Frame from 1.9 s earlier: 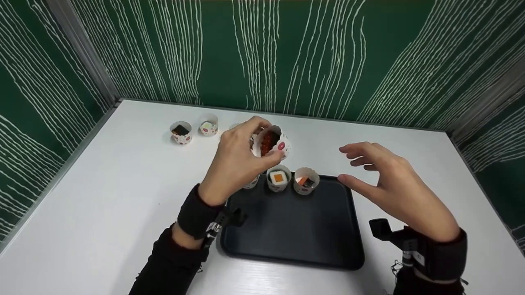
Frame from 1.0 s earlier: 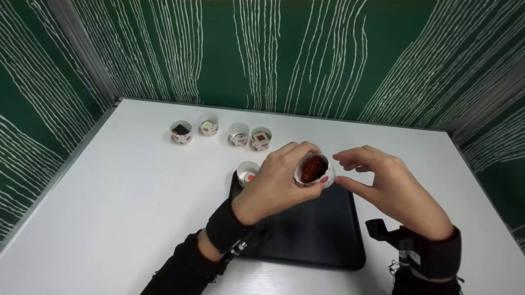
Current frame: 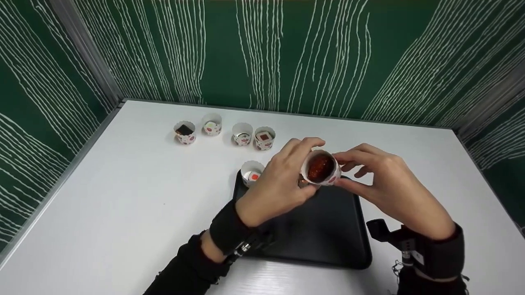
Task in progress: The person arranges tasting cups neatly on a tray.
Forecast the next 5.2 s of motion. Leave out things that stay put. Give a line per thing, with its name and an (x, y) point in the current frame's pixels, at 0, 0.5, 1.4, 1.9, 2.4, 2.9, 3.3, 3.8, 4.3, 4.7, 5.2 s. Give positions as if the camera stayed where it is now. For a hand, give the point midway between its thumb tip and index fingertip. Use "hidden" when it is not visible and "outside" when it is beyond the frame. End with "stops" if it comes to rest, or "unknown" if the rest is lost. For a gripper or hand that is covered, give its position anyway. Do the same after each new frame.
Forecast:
paper cup with red roe sushi: (321, 168) (322, 168) (327, 169) (330, 171) (336, 173) (340, 176) (341, 176) (342, 174) (344, 175) (343, 178) (340, 182)
left hand: (331, 163) (328, 162) (328, 163) (325, 165) (326, 174) (334, 180) (336, 183) (328, 172) (318, 162) (315, 158) (314, 157)
right hand: (344, 171) (341, 169) (339, 171) (338, 173) (340, 174) (337, 176) (335, 179) (345, 176) (346, 175) (344, 178) (341, 182)

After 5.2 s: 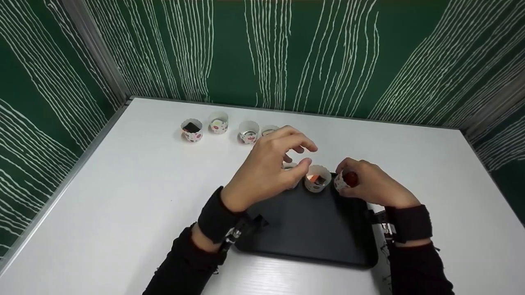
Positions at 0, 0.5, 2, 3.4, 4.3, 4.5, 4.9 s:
left hand: (322, 154) (322, 152) (323, 156) (236, 123) (200, 121) (201, 124) (201, 128)
right hand: (348, 181) (346, 182) (351, 172) (362, 177) (359, 182) stops

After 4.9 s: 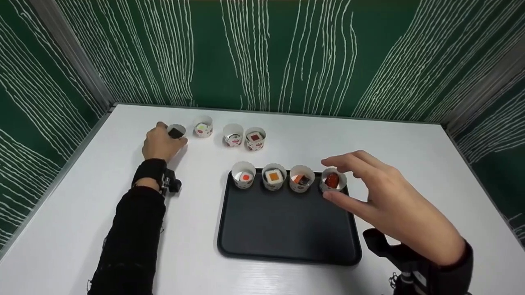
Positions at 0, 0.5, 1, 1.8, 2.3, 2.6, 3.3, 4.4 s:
paper cup with black seaweed sushi: (176, 134) (175, 136) (181, 133) (191, 132) (206, 138) (211, 142) (234, 155) (272, 191)
left hand: (185, 133) (186, 134) (191, 132) (206, 130) (221, 137) (226, 140) (249, 155) (290, 191)
right hand: (332, 179) (331, 178) (332, 178) (331, 177) (331, 177) (330, 175) (329, 173) (314, 182)

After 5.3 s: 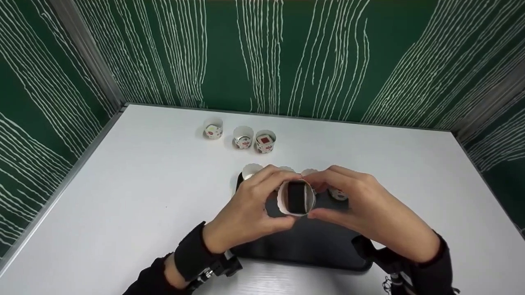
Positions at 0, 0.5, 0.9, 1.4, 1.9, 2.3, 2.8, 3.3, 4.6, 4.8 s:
paper cup with black seaweed sushi: (296, 197) (300, 194) (301, 193) (305, 191) (307, 189) (309, 189) (311, 189) (313, 194) (259, 208) (253, 211)
left hand: (310, 196) (306, 193) (303, 193) (303, 194) (301, 194) (306, 194) (307, 195) (309, 195) (262, 157) (262, 158)
right hand: (317, 198) (317, 195) (316, 193) (317, 191) (317, 191) (317, 190) (317, 188) (314, 192) (267, 210) (261, 214)

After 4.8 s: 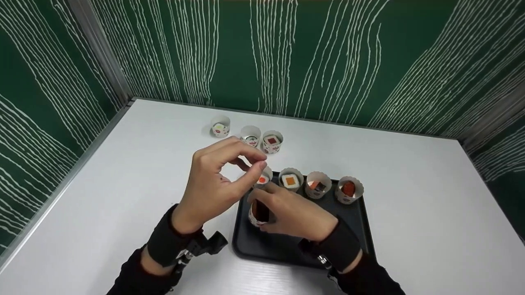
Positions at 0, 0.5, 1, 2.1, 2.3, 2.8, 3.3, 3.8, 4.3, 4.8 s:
left hand: (274, 160) (274, 161) (274, 160) (279, 162) (278, 161) (267, 147) (251, 128) (240, 119) (232, 120) (230, 122)
right hand: (267, 215) (253, 213) (253, 212) (307, 195) (329, 197) (355, 216) (367, 237) (360, 238) (354, 235) (345, 231)

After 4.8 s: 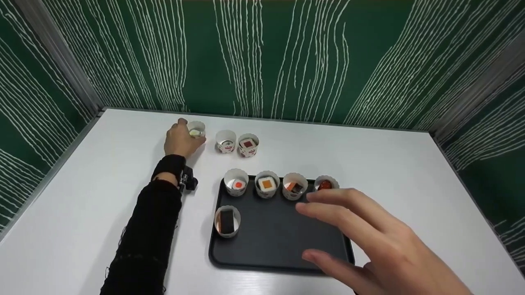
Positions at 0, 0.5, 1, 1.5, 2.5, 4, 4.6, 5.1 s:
paper cup with green-centered sushi: (195, 131) (196, 131) (196, 133) (195, 137) (225, 148) (273, 203) (277, 201) (280, 203)
left hand: (205, 128) (205, 129) (206, 131) (207, 134) (242, 148) (294, 203) (285, 204) (283, 206)
right hand: (310, 233) (308, 229) (308, 228) (312, 221) (312, 206) (308, 197) (304, 199) (303, 199)

